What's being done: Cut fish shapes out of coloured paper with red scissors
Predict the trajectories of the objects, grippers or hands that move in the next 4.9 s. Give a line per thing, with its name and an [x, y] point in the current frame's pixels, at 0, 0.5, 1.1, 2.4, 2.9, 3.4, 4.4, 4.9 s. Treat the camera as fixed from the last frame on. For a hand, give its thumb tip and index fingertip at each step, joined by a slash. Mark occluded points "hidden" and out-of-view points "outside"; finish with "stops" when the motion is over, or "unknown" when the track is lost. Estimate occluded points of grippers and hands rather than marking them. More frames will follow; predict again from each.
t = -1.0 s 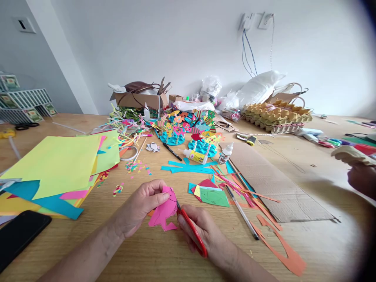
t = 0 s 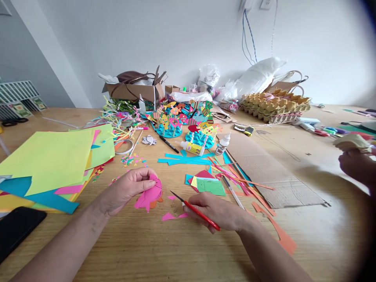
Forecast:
red-handled scissors: [194, 210] [196, 190] [198, 189] [182, 211] stops
pink paper fish: [150, 193] [162, 205] [172, 199] [148, 176] [153, 180] stops
left hand: [160, 182]/[157, 186] [170, 199]/[167, 189] [172, 194]/[170, 180] [163, 179]/[165, 188] [168, 184]/[170, 195] [167, 185]/[170, 197] [168, 184]/[169, 194] [168, 184]/[169, 193]
right hand: [185, 207]/[200, 219] [180, 201]/[191, 195] [182, 195]/[192, 192] [169, 207]/[176, 221] [169, 207]/[173, 222] [167, 205]/[172, 222] [167, 202]/[174, 220] [167, 204]/[170, 220]

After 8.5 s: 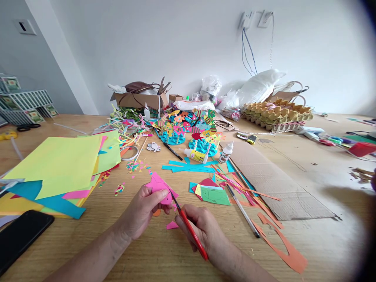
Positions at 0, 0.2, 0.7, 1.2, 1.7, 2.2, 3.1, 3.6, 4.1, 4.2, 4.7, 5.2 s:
red-handled scissors: [186, 220] [186, 219] [186, 220] [188, 220] [188, 221] [188, 220] [189, 220] [190, 221] [191, 220] [196, 217] [203, 208] [194, 204]
pink paper fish: [161, 188] [161, 188] [161, 188] [165, 195] [168, 197] [168, 197] [166, 198] [166, 199] [163, 200] [164, 203] [168, 205] [177, 220]
left hand: [170, 191]/[174, 200] [171, 191]/[174, 201] [170, 191]/[173, 201] [171, 189]/[167, 200] [172, 192]/[169, 205] [173, 192]/[170, 206] [171, 193]/[167, 205] [171, 193]/[167, 201] [172, 196]/[166, 204] [173, 199]/[168, 209] [178, 204]/[171, 206] [184, 223]/[179, 228]
right hand: [174, 216]/[185, 231] [173, 217]/[185, 231] [173, 217]/[184, 232] [174, 211]/[181, 230] [176, 211]/[175, 231] [176, 211]/[172, 232] [172, 215]/[178, 231] [173, 215]/[181, 232] [176, 216]/[191, 234] [181, 213]/[196, 232] [194, 204]/[204, 226] [177, 214]/[189, 209]

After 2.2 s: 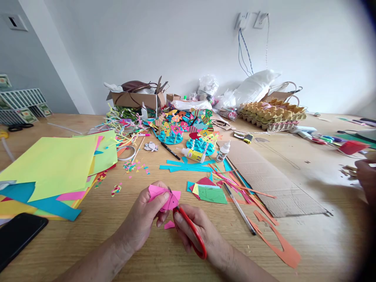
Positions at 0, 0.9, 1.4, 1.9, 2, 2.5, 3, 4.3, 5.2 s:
red-handled scissors: [186, 219] [186, 220] [187, 220] [188, 219] [193, 216] [200, 207] [191, 204] [181, 222] [180, 222]
pink paper fish: [166, 197] [163, 198] [163, 198] [161, 200] [161, 203] [165, 204] [175, 220] [161, 190] [161, 189]
left hand: [171, 192]/[167, 206] [169, 192]/[165, 205] [168, 193]/[164, 201] [169, 196]/[164, 204] [170, 199]/[165, 208] [175, 204]/[168, 206] [182, 223]/[176, 227] [165, 190]/[162, 204] [168, 191]/[165, 203]
right hand: [173, 211]/[169, 231] [170, 215]/[176, 230] [170, 215]/[179, 231] [174, 216]/[188, 233] [178, 213]/[193, 231] [191, 203]/[201, 225] [175, 214]/[186, 208] [169, 214]/[174, 231] [169, 213]/[163, 228]

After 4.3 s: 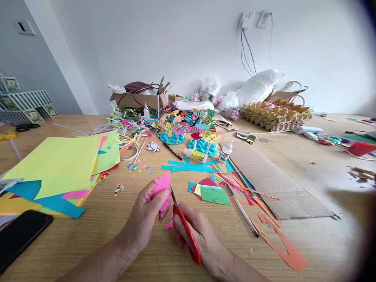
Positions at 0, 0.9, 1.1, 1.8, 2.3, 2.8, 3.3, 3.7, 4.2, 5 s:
right hand: [171, 213]/[176, 231] [171, 212]/[165, 228] [171, 212]/[165, 229] [171, 212]/[171, 230] [173, 213]/[177, 234] [174, 212]/[181, 235] [173, 217]/[179, 233] [173, 215]/[180, 232] [174, 214]/[184, 233] [172, 212]/[179, 231]

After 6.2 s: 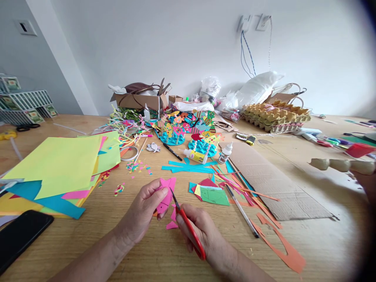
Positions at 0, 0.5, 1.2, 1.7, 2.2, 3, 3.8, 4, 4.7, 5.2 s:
red-handled scissors: [185, 219] [186, 219] [187, 220] [187, 220] [188, 222] [186, 221] [190, 223] [191, 222] [192, 226] [191, 226]
pink paper fish: [166, 195] [165, 196] [164, 197] [163, 197] [163, 197] [161, 200] [172, 202] [172, 202] [175, 204] [176, 203]
right hand: [173, 213]/[183, 231] [174, 213]/[185, 231] [173, 215]/[186, 232] [173, 219]/[186, 232] [175, 217]/[184, 234] [173, 218]/[186, 236] [176, 210]/[174, 231] [177, 209]/[176, 231] [177, 214]/[172, 233] [177, 212]/[172, 233]

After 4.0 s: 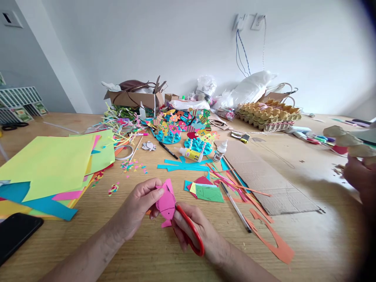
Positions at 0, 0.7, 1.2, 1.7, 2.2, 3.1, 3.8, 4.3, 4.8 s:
pink paper fish: [166, 201] [170, 202] [170, 202] [170, 202] [171, 203] [171, 207] [170, 210] [169, 213] [168, 213]
left hand: [168, 189]/[164, 200] [168, 191]/[161, 204] [168, 192]/[164, 204] [168, 191]/[166, 203] [169, 191]/[166, 204] [169, 192]/[165, 208] [168, 191]/[164, 208] [169, 193]/[166, 209] [168, 194]/[163, 209]
right hand: [171, 208]/[171, 230] [171, 212]/[166, 231] [171, 210]/[166, 231] [172, 209]/[163, 229] [172, 211]/[160, 227] [171, 211]/[161, 228] [170, 213]/[161, 227] [168, 214]/[168, 233] [169, 213]/[178, 233]

